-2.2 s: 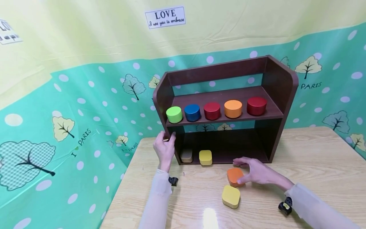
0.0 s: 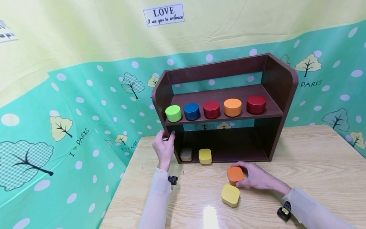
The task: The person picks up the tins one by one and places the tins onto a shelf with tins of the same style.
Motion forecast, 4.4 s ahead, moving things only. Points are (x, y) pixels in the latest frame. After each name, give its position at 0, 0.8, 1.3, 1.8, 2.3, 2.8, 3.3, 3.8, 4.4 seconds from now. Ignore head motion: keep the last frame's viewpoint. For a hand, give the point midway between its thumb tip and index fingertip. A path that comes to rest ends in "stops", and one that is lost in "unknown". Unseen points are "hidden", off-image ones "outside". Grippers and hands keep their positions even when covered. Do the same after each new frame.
orange square tin: (235, 176) (235, 173) (233, 171) (231, 168) (230, 165) (229, 163) (227, 160) stops
right hand: (232, 179) (230, 175) (229, 173) (227, 169) (225, 166) (225, 163) (223, 161) stops

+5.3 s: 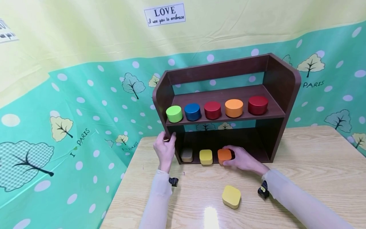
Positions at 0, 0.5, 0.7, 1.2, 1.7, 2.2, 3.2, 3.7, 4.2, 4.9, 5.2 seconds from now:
right hand: (222, 157) (222, 156) (222, 155) (227, 155) (230, 158) (231, 163) (232, 182) (232, 190) (230, 198) (226, 201) (226, 200)

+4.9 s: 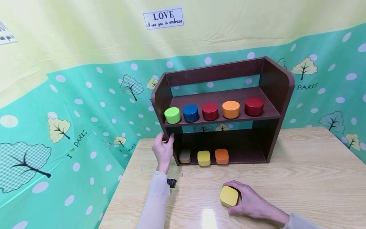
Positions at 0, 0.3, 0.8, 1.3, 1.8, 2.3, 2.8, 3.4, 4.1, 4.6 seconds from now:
yellow square tin: (229, 197) (229, 197) (231, 192) (234, 181) (238, 171) (242, 162) (242, 158) (241, 157) stops
right hand: (224, 201) (223, 200) (225, 195) (228, 183) (233, 173) (237, 164) (239, 160) (239, 158) stops

